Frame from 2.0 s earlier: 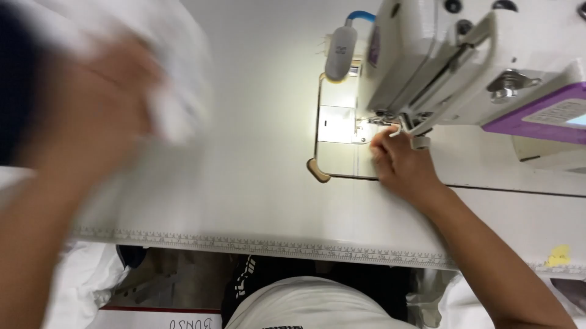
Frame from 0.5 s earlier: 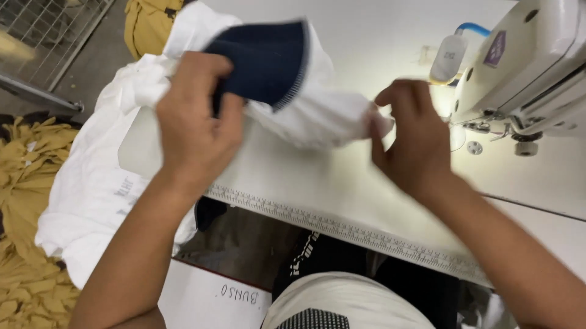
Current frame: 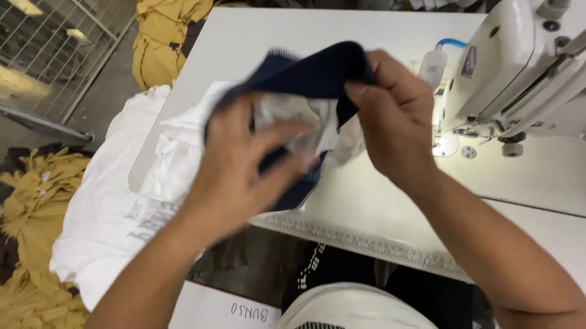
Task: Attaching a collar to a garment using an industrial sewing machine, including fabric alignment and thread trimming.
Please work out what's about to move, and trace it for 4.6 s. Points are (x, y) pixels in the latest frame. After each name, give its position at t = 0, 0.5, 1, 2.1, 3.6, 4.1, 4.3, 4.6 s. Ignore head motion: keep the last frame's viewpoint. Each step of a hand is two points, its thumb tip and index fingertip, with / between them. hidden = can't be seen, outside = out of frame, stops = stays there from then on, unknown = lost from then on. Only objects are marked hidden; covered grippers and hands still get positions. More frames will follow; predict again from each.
white shirt with navy collar: (252, 133) (202, 52) (290, 126) (323, 117) (330, 122) (337, 121) (337, 121) (328, 119)
left hand: (311, 161)/(311, 133) (312, 66)/(289, 7) (373, 159)/(380, 163) (402, 199)/(408, 160) (431, 150)/(426, 122) (427, 151)/(425, 136) (428, 155)/(419, 142) (425, 149)/(416, 137)

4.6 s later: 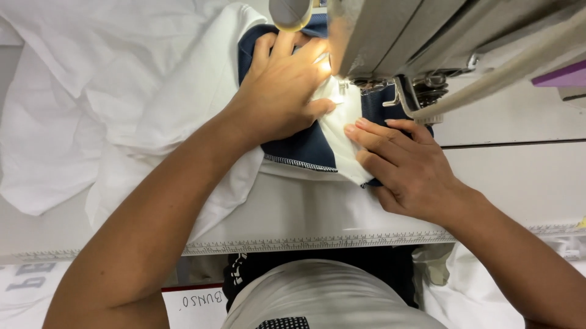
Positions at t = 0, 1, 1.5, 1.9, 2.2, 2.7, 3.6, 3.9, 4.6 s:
white shirt with navy collar: (169, 96) (176, 91) (186, 92) (179, 80) (176, 81) (181, 78) (180, 82) (167, 93) (178, 92)
left hand: (328, 102)/(314, 86) (331, 95)/(322, 78) (329, 98)/(306, 81) (324, 92)/(287, 92) (321, 91)/(288, 93) (323, 93)/(284, 92) (328, 102)/(307, 94) (333, 98)/(322, 82) (335, 101)/(327, 75)
right hand: (386, 168)/(364, 161) (386, 166)/(360, 150) (387, 183)/(382, 158) (511, 126)/outside (502, 121)/outside (562, 115)/outside (379, 205)/(361, 150) (373, 165)/(355, 151) (384, 166)/(362, 168)

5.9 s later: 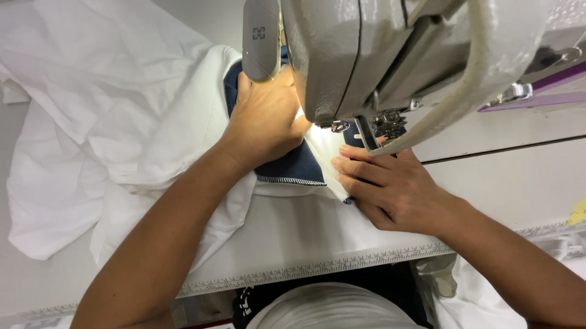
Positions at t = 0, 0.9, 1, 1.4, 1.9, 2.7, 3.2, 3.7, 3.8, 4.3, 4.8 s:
white shirt with navy collar: (169, 123) (172, 136) (175, 138) (175, 130) (176, 135) (181, 140) (172, 156) stops
left hand: (307, 106)/(303, 101) (313, 116)/(304, 118) (316, 117)/(306, 116) (320, 118)/(305, 108) (316, 125)/(312, 137) (314, 146)/(311, 148) (324, 167)/(327, 158) (325, 170)/(328, 157) (326, 172)/(329, 157) (303, 155)/(319, 140) (334, 204)/(323, 186)
right hand: (358, 181)/(342, 181) (351, 133)/(352, 125) (345, 124)/(347, 117) (337, 117)/(346, 119) (347, 126)/(360, 134) (356, 199)/(339, 188) (345, 154)/(334, 128) (365, 140)/(360, 123) (367, 148)/(353, 131) (366, 167)/(339, 149) (363, 191)/(336, 169)

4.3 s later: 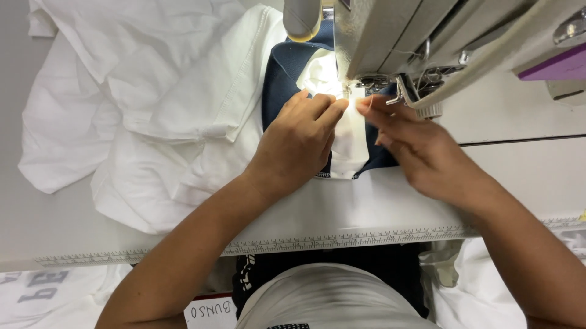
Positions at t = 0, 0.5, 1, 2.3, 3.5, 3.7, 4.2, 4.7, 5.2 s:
white shirt with navy collar: (201, 105) (202, 105) (201, 108) (198, 73) (173, 94) (151, 108) (126, 92) (107, 106) (107, 106)
left hand: (327, 121)/(345, 105) (354, 169)/(344, 151) (335, 118)/(325, 108) (319, 78)/(314, 95) (292, 72)/(320, 57) (278, 85)/(296, 70) (265, 76)/(239, 63) (406, 64)/(399, 36) (309, 217)/(306, 215)
right hand: (388, 138)/(363, 118) (382, 161)/(358, 136) (372, 163)/(357, 155) (367, 155)/(355, 142) (369, 148)/(344, 145) (343, 171)/(316, 167) (295, 154)/(279, 149) (305, 245)/(283, 220) (402, 177)/(380, 148)

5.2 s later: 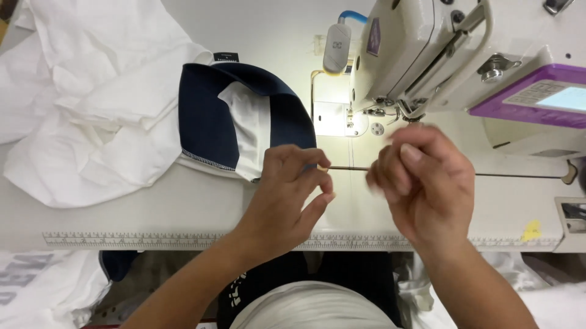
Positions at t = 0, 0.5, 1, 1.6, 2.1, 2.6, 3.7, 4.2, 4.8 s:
black thread snips: (585, 217) (585, 217) (585, 217) (585, 217) (585, 217) (490, 229) (455, 226) hidden hidden
left hand: (330, 193)/(328, 192) (386, 150)/(386, 158) (329, 117)/(328, 124) (418, 209)/(426, 203) (460, 244)/(468, 248) (417, 173)/(421, 188) (443, 201)/(436, 204) (341, 113)/(338, 116) (336, 113)/(337, 124)
right hand: (402, 159)/(388, 140) (407, 181)/(383, 157) (386, 127)/(386, 122) (415, 194)/(405, 195) (585, 226)/(582, 210) (508, 236)/(497, 228) (436, 206)/(409, 243) unknown

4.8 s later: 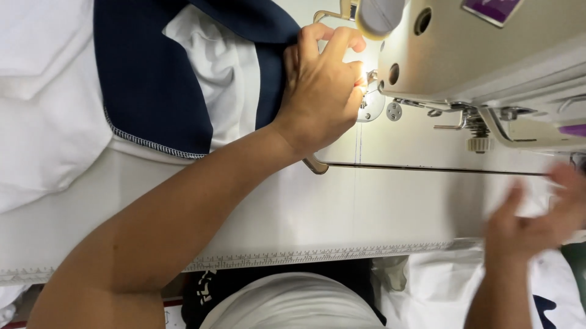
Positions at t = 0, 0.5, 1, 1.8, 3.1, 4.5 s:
left hand: (347, 87)/(345, 103) (367, 78)/(348, 92) (362, 83)/(348, 96) (374, 84)/(354, 91) (308, 99)/(316, 105) (317, 147)/(307, 148)
right hand: (522, 182)/(539, 178) (373, 100)/(365, 95) (373, 101)/(363, 97) (372, 99)/(366, 95) (378, 145)/(356, 116) unknown

